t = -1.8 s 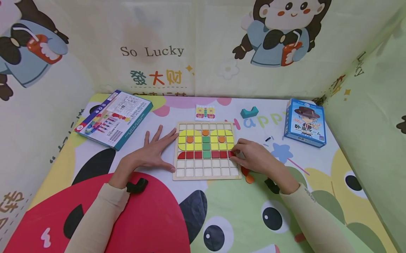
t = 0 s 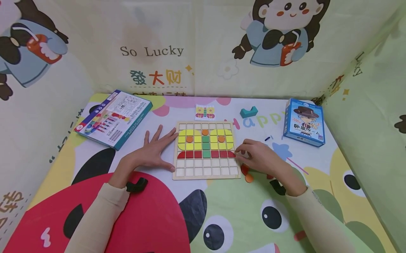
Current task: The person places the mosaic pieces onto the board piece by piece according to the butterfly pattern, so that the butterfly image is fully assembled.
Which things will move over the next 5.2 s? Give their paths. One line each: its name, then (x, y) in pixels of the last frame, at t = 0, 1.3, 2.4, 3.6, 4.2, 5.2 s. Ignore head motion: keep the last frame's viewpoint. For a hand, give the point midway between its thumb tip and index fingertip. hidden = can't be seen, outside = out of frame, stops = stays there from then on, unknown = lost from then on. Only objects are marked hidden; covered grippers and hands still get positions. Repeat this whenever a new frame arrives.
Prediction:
red quarter-circle mosaic piece: (244, 170) (243, 169) (244, 166) (214, 161) (183, 162) (181, 162)
right hand: (236, 159) (246, 175) (246, 173) (216, 168) (185, 168) (182, 167)

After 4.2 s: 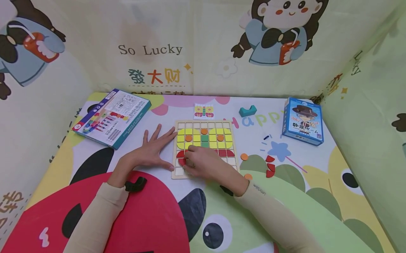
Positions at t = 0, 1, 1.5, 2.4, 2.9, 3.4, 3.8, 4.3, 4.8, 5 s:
orange round mosaic piece: (244, 157) (244, 157) (244, 157) (244, 157) (244, 157) (243, 156) (226, 154) (197, 157) (189, 161) (189, 161)
right hand: (184, 167) (181, 166) (197, 162) (243, 161) (243, 161) (242, 160) (225, 158) (194, 163) (186, 166) (186, 167)

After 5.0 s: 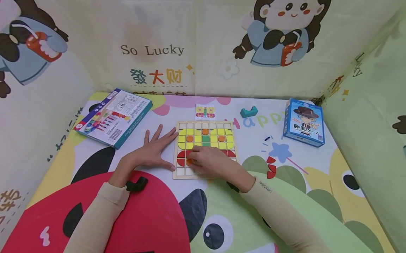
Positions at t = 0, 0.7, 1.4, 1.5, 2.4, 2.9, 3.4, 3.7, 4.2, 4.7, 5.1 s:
red quarter-circle mosaic piece: (271, 160) (271, 160) hidden hidden (270, 160) (269, 158) (268, 158) (266, 157) (245, 154) (210, 159) (201, 160)
right hand: (187, 167) (189, 167) (228, 161) (237, 160) (272, 163) (269, 162) (269, 162) (267, 161) (245, 159) (209, 164) (198, 165)

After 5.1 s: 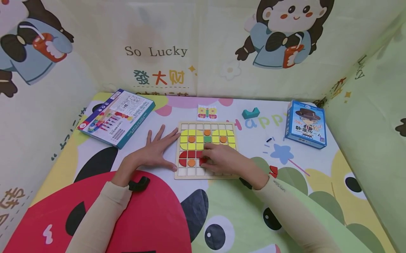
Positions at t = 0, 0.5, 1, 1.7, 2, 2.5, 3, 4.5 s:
blue semicircle mosaic piece: (269, 140) (269, 140) (269, 140) (269, 140) (269, 140) (270, 141) (271, 142) (236, 150)
right hand: (200, 165) (199, 167) (199, 166) (252, 147) (268, 145) (273, 145) (273, 145) (237, 155)

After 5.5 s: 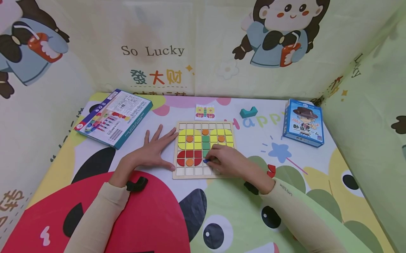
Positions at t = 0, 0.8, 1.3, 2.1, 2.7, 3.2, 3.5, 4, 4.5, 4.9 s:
red quarter-circle mosaic piece: (271, 168) (271, 168) (271, 168) (271, 168) (271, 166) (270, 164) (258, 163) (224, 162) (216, 161) (216, 161)
right hand: (206, 166) (207, 164) (234, 160) (276, 171) (276, 171) (274, 170) (261, 168) (226, 168) (217, 166) (216, 165)

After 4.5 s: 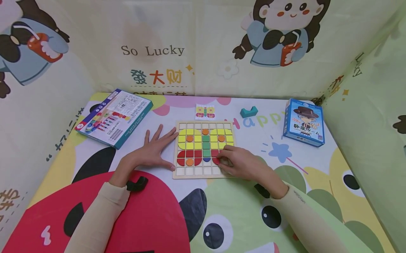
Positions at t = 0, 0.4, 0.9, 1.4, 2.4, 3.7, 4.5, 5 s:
orange round mosaic piece: (248, 177) (248, 177) (248, 177) (249, 176) (239, 167) (224, 161) stops
right hand: (217, 166) (216, 165) (233, 167) (248, 181) (238, 171) (248, 166) (269, 178) (268, 178)

